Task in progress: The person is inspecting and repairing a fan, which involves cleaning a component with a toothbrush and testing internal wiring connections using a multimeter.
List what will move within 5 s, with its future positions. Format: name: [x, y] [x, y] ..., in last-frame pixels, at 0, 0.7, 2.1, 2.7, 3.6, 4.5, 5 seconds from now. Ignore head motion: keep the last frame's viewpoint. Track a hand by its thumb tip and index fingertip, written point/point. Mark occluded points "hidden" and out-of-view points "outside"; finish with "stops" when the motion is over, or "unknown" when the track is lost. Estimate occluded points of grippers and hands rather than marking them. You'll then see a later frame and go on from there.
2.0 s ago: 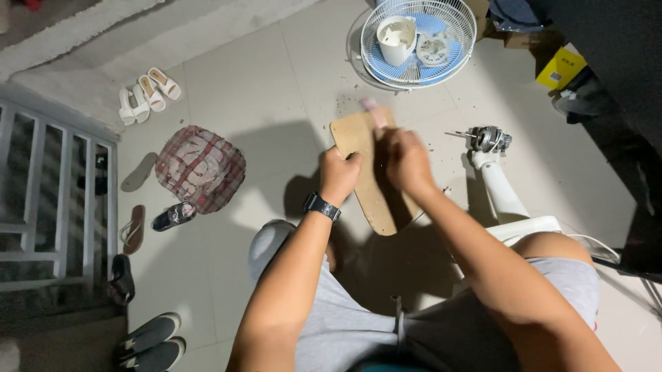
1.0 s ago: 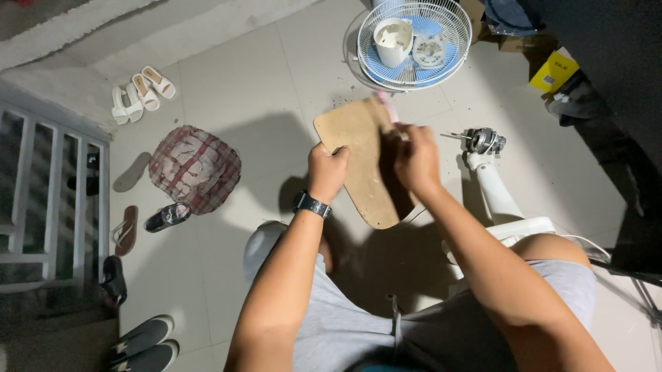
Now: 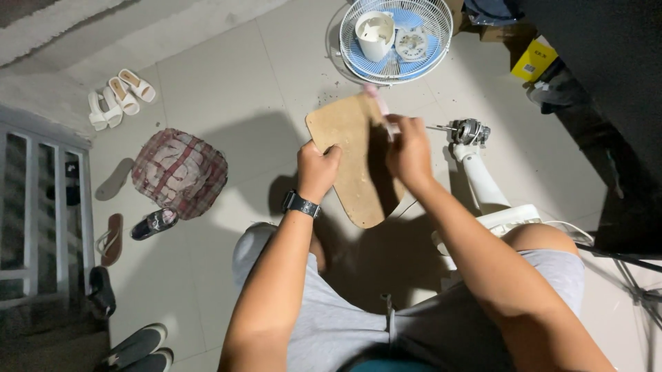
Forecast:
tan fiberboard base cover: [355, 160] [357, 161] [341, 150] [339, 149] [311, 124] [289, 107] [266, 99]
pink and white toothbrush: [383, 110] [357, 116] [343, 133] [337, 137] [386, 133] [337, 170] [357, 159]
left hand: [336, 150]/[337, 146] [337, 152]/[338, 148] [325, 148]/[322, 138] [303, 126]/[314, 139] [263, 119]/[278, 124] [240, 119]/[258, 119] [229, 126]/[247, 124]
right hand: [395, 141]/[385, 125] [386, 143]/[374, 120] [373, 154]/[360, 140] [372, 153]/[368, 152] [398, 161]/[385, 151] [373, 188]/[359, 172] [367, 191]/[362, 173]

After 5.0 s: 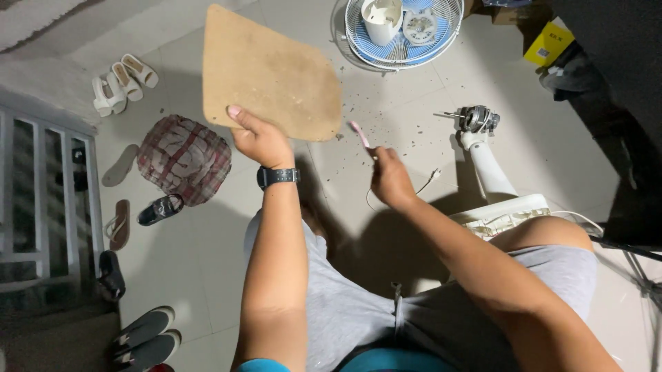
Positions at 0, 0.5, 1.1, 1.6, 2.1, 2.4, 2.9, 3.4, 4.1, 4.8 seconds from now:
tan fiberboard base cover: [271, 75] [303, 94] [358, 109] [437, 142] [503, 193] [602, 243] outside outside [549, 206] [544, 173]
pink and white toothbrush: [364, 141] [395, 98] [457, 104] [525, 131] [631, 217] outside outside outside outside [541, 227]
left hand: [233, 103]/[252, 101] [258, 96]/[271, 102] [317, 97]/[324, 112] [388, 118]/[396, 122] [429, 150]/[428, 145] [441, 158]/[441, 172] [468, 220]/[466, 214] [517, 248]/[516, 233] [501, 193]/[507, 175] [496, 183]/[504, 175]
right hand: [373, 174]/[369, 156] [404, 126]/[395, 116] [464, 129]/[464, 117] [517, 151]/[513, 146] [603, 224]/[597, 214] outside outside outside [640, 281]/[625, 264] [512, 222]/[512, 225]

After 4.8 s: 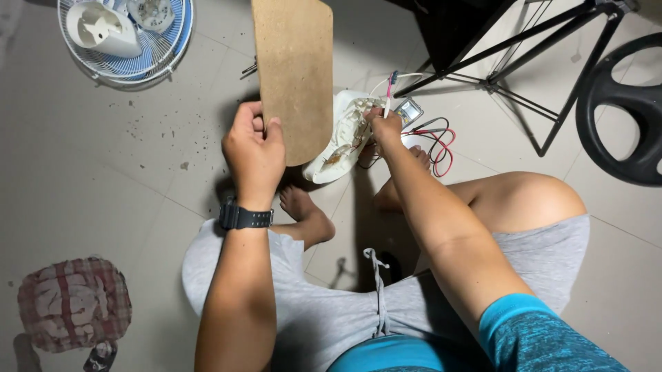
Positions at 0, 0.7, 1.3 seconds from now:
tan fiberboard base cover: [295, 79] [286, 80] [241, 102]
pink and white toothbrush: [390, 95] [394, 95] [344, 60]
left hand: [273, 122]/[270, 110] [266, 124]/[262, 114] [221, 142]/[218, 129]
right hand: [368, 112]/[372, 113] [384, 110]/[382, 114] [341, 78]/[344, 103]

